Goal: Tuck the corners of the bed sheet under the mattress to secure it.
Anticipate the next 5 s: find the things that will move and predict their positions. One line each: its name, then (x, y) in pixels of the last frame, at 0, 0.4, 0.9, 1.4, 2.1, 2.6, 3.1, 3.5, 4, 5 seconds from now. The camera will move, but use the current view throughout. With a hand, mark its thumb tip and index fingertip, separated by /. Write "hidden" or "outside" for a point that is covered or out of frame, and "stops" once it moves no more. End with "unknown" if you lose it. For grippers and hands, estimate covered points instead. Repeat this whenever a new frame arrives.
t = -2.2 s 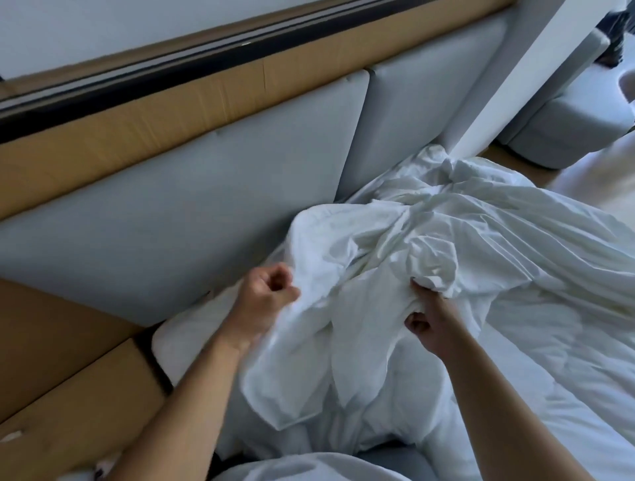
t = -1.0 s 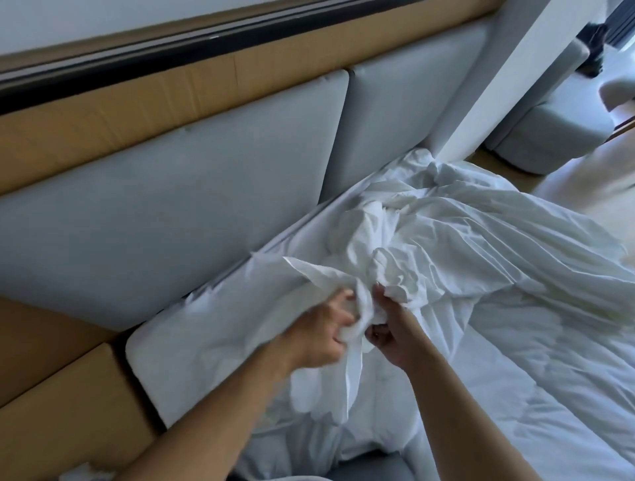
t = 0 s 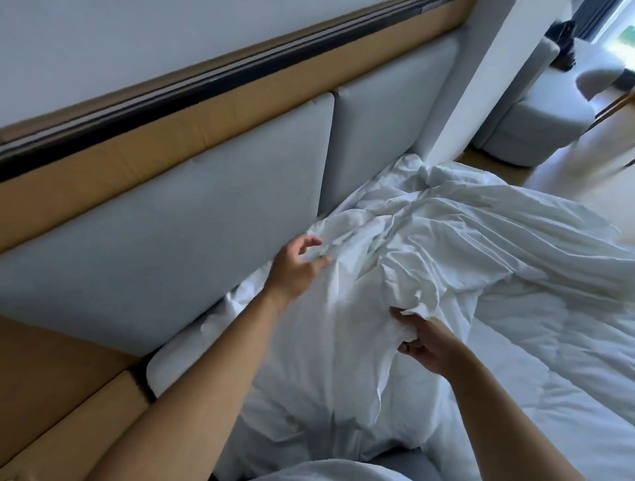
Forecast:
white bed sheet: (407, 258) (458, 256) (481, 259) (474, 264) (466, 265) (461, 263) (461, 259) (456, 255) stops
left hand: (332, 258)/(323, 247) (473, 309)/(447, 305) (455, 292)/(439, 299) (418, 297)/(420, 302) (404, 335)/(415, 321) (406, 279)/(408, 281) (405, 293)/(403, 288) (385, 317)/(396, 308) (395, 300)/(391, 292) (375, 274)/(383, 272)
right hand: (387, 317)/(384, 312) (422, 323)/(413, 311) (442, 299)/(431, 297) (432, 312)/(424, 314) (431, 302)/(432, 303) (403, 316)/(401, 301) (407, 326)/(408, 313) (409, 309)/(407, 295) (413, 328)/(417, 314) (398, 296)/(395, 291)

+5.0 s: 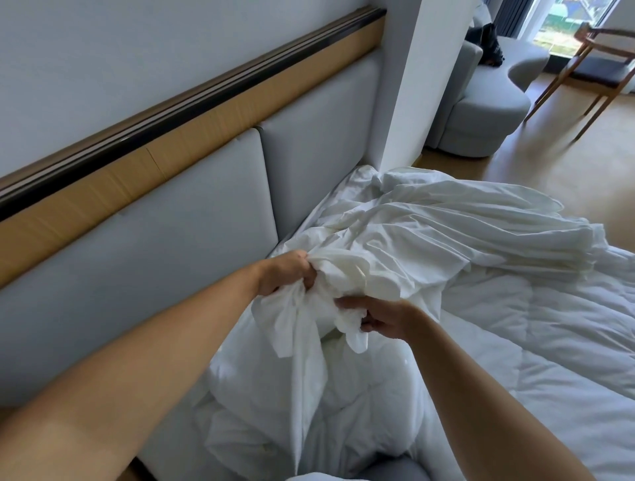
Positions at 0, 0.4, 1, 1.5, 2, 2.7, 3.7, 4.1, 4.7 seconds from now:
white bed sheet: (382, 258) (379, 258) (382, 257) (379, 260) (377, 255) (371, 255) (376, 260) (360, 263) (353, 268)
left hand: (307, 289)/(318, 286) (307, 328)/(321, 311) (324, 283)/(327, 273) (307, 348)/(326, 328) (319, 312)/(324, 303) (321, 284)/(324, 278) (312, 341)/(324, 327) (317, 304)/(322, 294) (281, 336)/(300, 330)
right hand: (335, 306)/(337, 302) (342, 310)/(341, 300) (328, 324)/(329, 308) (336, 313)/(342, 310) (327, 316)/(330, 307) (315, 319)/(330, 313) (340, 320)/(340, 317) (316, 341)/(323, 334) (315, 322)/(318, 317)

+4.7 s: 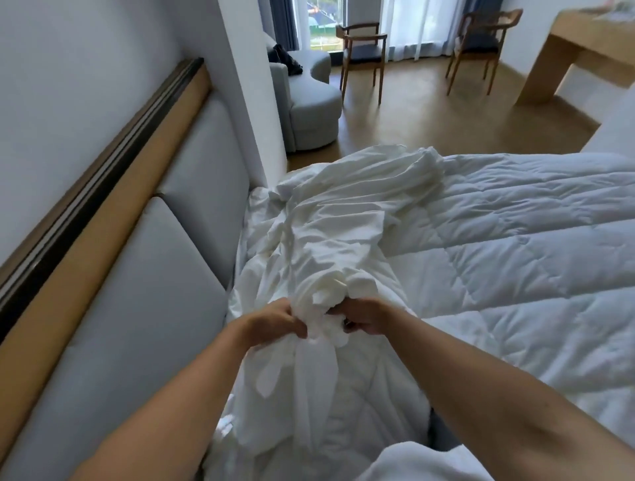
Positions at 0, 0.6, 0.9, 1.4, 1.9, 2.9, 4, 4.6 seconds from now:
white bed sheet: (322, 253) (321, 262) (309, 256) (288, 250) (281, 250) (304, 232) (332, 221) (335, 218)
left hand: (306, 339)/(314, 327) (296, 339)/(304, 323) (277, 311)/(294, 294) (270, 300)/(278, 288) (265, 308)/(279, 302) (290, 301)/(307, 292) (314, 251)/(319, 256) (311, 282)/(324, 285)
right hand: (321, 313)/(320, 308) (324, 315)/(323, 313) (306, 302)/(306, 294) (271, 320)/(277, 314) (277, 293)/(280, 289) (307, 276)/(307, 270) (322, 289)/(325, 287) (334, 271)/(337, 265)

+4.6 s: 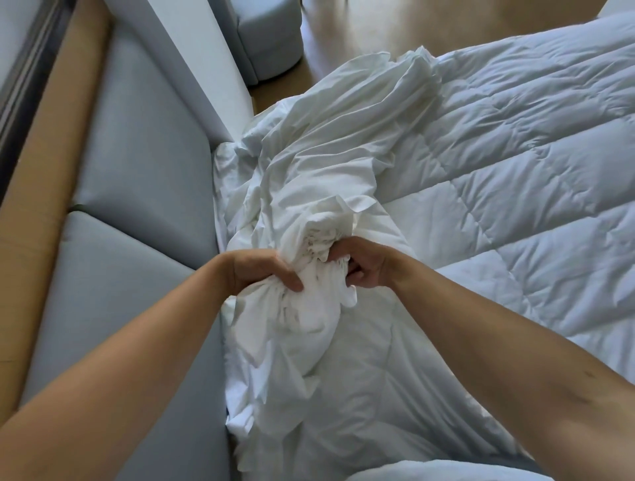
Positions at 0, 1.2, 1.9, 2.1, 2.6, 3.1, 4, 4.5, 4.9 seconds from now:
white bed sheet: (313, 198) (306, 203) (305, 206) (304, 207) (300, 208) (293, 213) (314, 197) (322, 181) (328, 183)
left hand: (297, 296)/(316, 289) (294, 281)/(312, 262) (298, 315)/(323, 302) (290, 277)/(317, 262) (299, 324)/(319, 310) (280, 280)/(303, 264) (313, 303)/(321, 283) (284, 283)/(293, 276) (310, 292)/(316, 282)
right hand: (325, 267)/(327, 260) (315, 275)/(322, 271) (319, 282)/(314, 273) (311, 300)/(311, 290) (314, 274)/(312, 267) (306, 320)/(310, 301) (313, 268)/(309, 267) (329, 263)/(318, 262) (337, 252)/(328, 249)

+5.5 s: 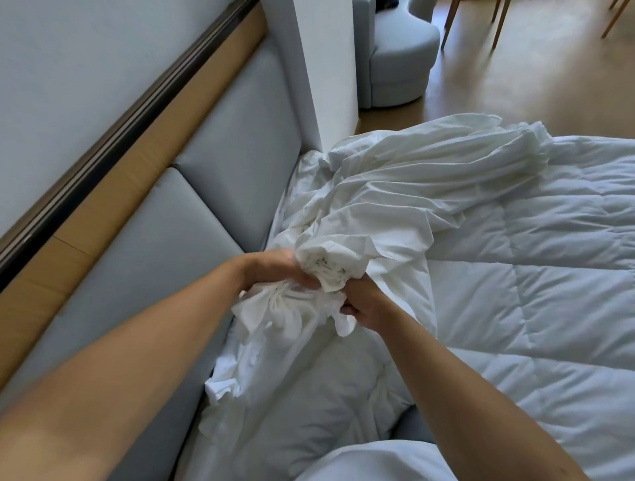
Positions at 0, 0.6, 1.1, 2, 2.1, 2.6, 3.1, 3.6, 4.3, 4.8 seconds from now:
white bed sheet: (367, 218) (354, 216) (355, 212) (359, 218) (361, 214) (367, 211) (372, 216) (375, 210) (371, 212) (367, 211)
left hand: (316, 291)/(325, 279) (303, 275)/(317, 269) (303, 319)/(317, 310) (309, 303)/(319, 300) (302, 285)/(315, 284) (304, 264)/(311, 269) (308, 303)/(324, 293) (308, 298)/(318, 294) (304, 268)/(317, 272) (320, 302)/(329, 292)
right hand: (329, 281)/(328, 280) (327, 291)/(331, 290) (338, 290)/(339, 287) (340, 270)/(343, 276) (343, 271)/(347, 275) (337, 287)/(342, 286) (337, 293)/(339, 292) (343, 283)/(337, 277) (332, 301)/(337, 294) (341, 285)/(344, 280)

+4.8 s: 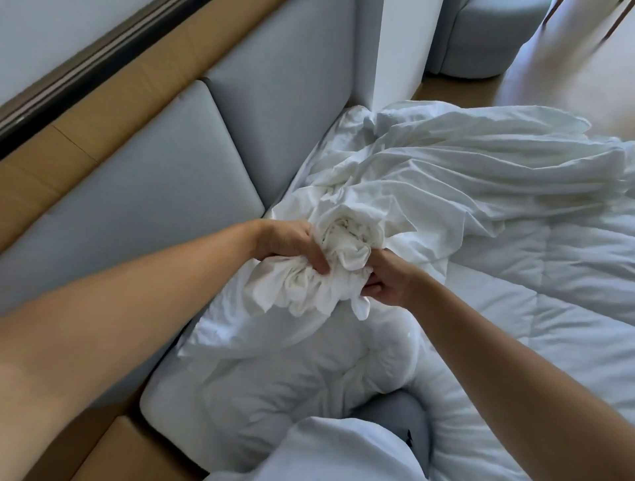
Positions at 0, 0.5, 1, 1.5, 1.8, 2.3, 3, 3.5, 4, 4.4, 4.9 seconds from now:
white bed sheet: (407, 193) (384, 196) (388, 196) (383, 196) (382, 200) (383, 198) (384, 204) (386, 199) (385, 198) (386, 196) (385, 203)
left hand: (323, 280)/(336, 271) (310, 257)/(317, 252) (284, 247)/(291, 242) (306, 278)/(308, 274) (304, 302)/(310, 295) (301, 257)/(300, 254) (280, 276)/(294, 261) (308, 278)/(301, 248) (319, 289)/(317, 242) (306, 276)/(303, 233) (312, 251)/(312, 219)
right hand: (351, 267)/(356, 263) (337, 270)/(340, 270) (332, 265)/(327, 263) (321, 270)/(319, 265) (327, 264)/(322, 262) (305, 287)/(308, 280) (322, 267)/(321, 263) (317, 260)/(324, 258) (321, 260)/(329, 261) (330, 259)/(337, 256) (309, 295)/(315, 290)

